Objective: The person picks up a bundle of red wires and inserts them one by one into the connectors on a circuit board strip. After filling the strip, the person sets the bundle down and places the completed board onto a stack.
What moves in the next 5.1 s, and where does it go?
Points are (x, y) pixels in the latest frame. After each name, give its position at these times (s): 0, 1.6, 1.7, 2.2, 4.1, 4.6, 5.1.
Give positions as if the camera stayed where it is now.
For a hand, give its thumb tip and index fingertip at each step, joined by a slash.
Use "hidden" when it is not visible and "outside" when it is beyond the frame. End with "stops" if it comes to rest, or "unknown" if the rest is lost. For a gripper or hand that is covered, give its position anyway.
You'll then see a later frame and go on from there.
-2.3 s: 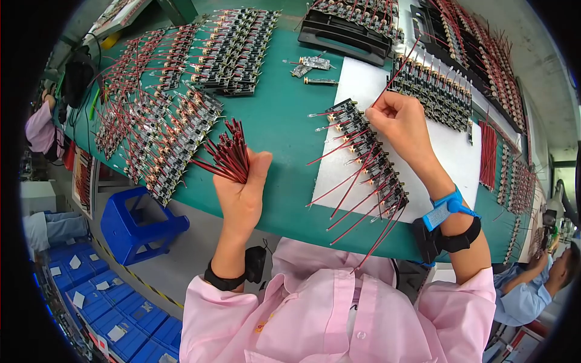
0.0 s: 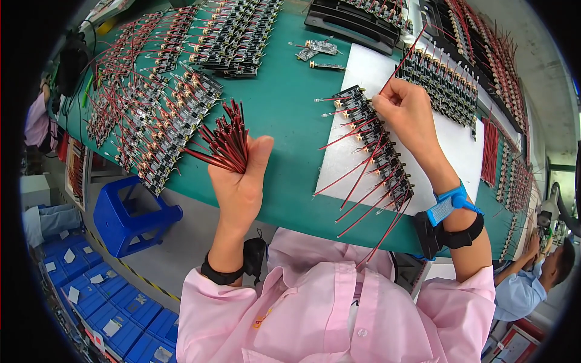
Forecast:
bundle of red wires: (229, 145) (224, 145) (225, 145) (225, 145) hidden (206, 131) (174, 82)
single red wire: hidden (406, 64) (406, 65) (406, 65) (406, 68) (367, 92) hidden

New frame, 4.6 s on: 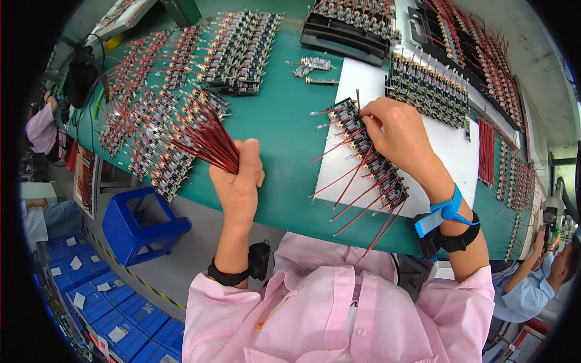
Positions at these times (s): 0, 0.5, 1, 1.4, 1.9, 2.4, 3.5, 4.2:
bundle of red wires: (213, 143) (184, 100) (261, 47) (264, 36) (206, 58) (259, 86) (289, 106) (232, 163)
single red wire: hidden hidden hidden hidden (343, 34) (320, 38) (324, 38) (395, 73)
left hand: (252, 140)/(249, 168) (209, 95)/(233, 113) (286, 42)/(309, 48) (299, 31)/(325, 36) (243, 51)/(261, 70) (295, 91)/(294, 109) (304, 109)/(302, 112) (267, 150)/(261, 176)
right hand: (371, 120)/(371, 116) (377, 117)/(376, 115) (335, 73)/(336, 75) (323, 61)/(324, 62) (345, 55)/(345, 66) (303, 81)/(307, 88) (312, 103)/(320, 106) (368, 108)/(373, 113)

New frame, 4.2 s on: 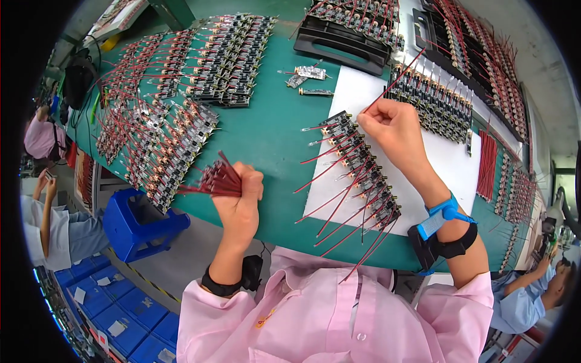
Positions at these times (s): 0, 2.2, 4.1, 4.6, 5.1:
bundle of red wires: (221, 180) hidden hidden (232, 193) (231, 193)

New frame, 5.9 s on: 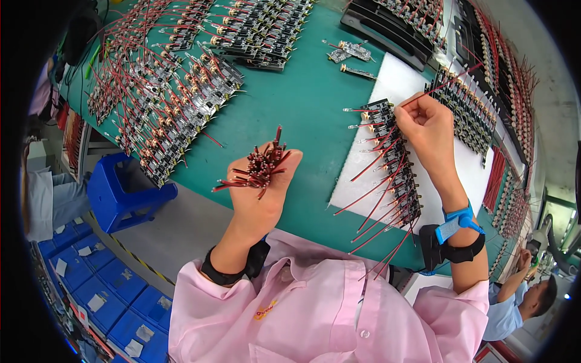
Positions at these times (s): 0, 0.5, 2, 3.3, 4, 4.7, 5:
bundle of red wires: (262, 166) (272, 166) (255, 156) (337, 61) (335, 56) (329, 126) (367, 143)
circuit board strip with long red wires: (395, 161) (395, 161) (395, 161) (393, 164) (394, 168) (409, 203) (431, 220)
single red wire: (440, 86) (441, 87) (366, 109) hidden hidden hidden hidden
left hand: (290, 151)/(273, 180) (296, 162)/(295, 157) (289, 149)/(286, 166) (346, 92)/(338, 102) (340, 99)/(334, 106) (358, 162)/(347, 167) (385, 183)/(376, 186)
right hand: (399, 110)/(403, 115) (401, 108)/(403, 112) (397, 115)/(396, 110) (414, 242)/(399, 223) (417, 240)/(409, 227) (427, 245)/(423, 246) (442, 257)/(437, 259)

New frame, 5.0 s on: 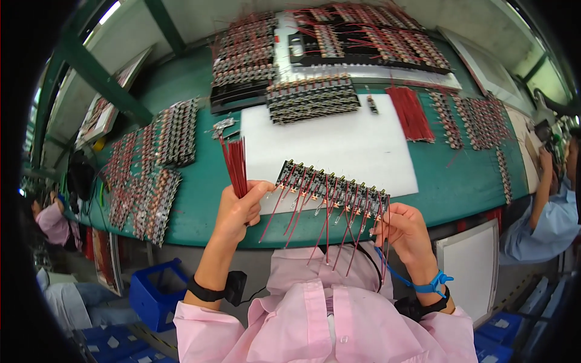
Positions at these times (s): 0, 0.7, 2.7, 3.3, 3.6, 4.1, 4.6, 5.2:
bundle of red wires: (236, 170) (226, 182) (145, 246) (140, 252) (131, 263) (247, 233) (282, 221) (288, 215)
circuit board strip with long red wires: (333, 189) (489, 203) hidden hidden hidden hidden hidden hidden
circuit board strip with short red wires: (163, 206) (163, 206) (163, 206) (158, 214) (157, 218) (270, 189) (275, 183) (277, 180)
left hand: (266, 185)/(269, 191) (255, 194)/(261, 198) (154, 244)/(159, 251) (153, 246)/(156, 251) (152, 257)/(155, 259) (274, 240)/(275, 241) (304, 231)/(314, 226) (310, 228)/(322, 223)
right hand: (389, 213)/(385, 218) (498, 241)/(497, 240) (181, 178)/(187, 174) (186, 177)/(188, 177) (190, 169)/(189, 170) (285, 136)/(280, 138) (264, 139)/(256, 144) (314, 162)/(304, 165)

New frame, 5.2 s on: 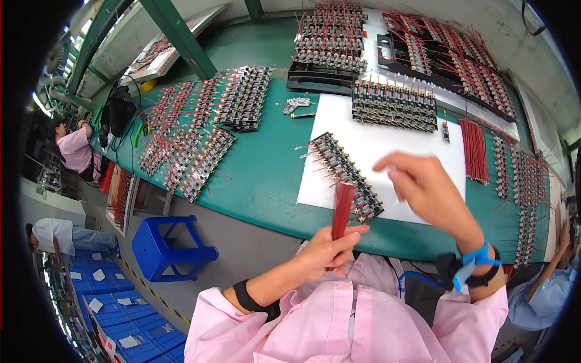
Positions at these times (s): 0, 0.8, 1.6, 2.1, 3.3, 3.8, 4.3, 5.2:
bundle of red wires: (341, 213) (309, 121) (301, 125) (258, 126) (327, 182) (279, 181) (351, 206) (291, 245)
single red wire: hidden hidden hidden hidden (374, 165) (393, 167) (406, 173) (429, 181)
left hand: (361, 233)/(370, 230) (305, 140)/(297, 141) (304, 148)/(298, 148) (281, 143)/(284, 160) (361, 196)/(362, 200) (314, 179)/(321, 188) (364, 221)/(364, 215) (333, 223)/(323, 234)
right hand: (394, 172)/(382, 171) (374, 231)/(362, 229) (381, 217)/(382, 224) (392, 217)/(393, 220) (366, 207)/(362, 210) (372, 206)/(368, 211) (376, 212)/(376, 214) (395, 215)/(395, 213)

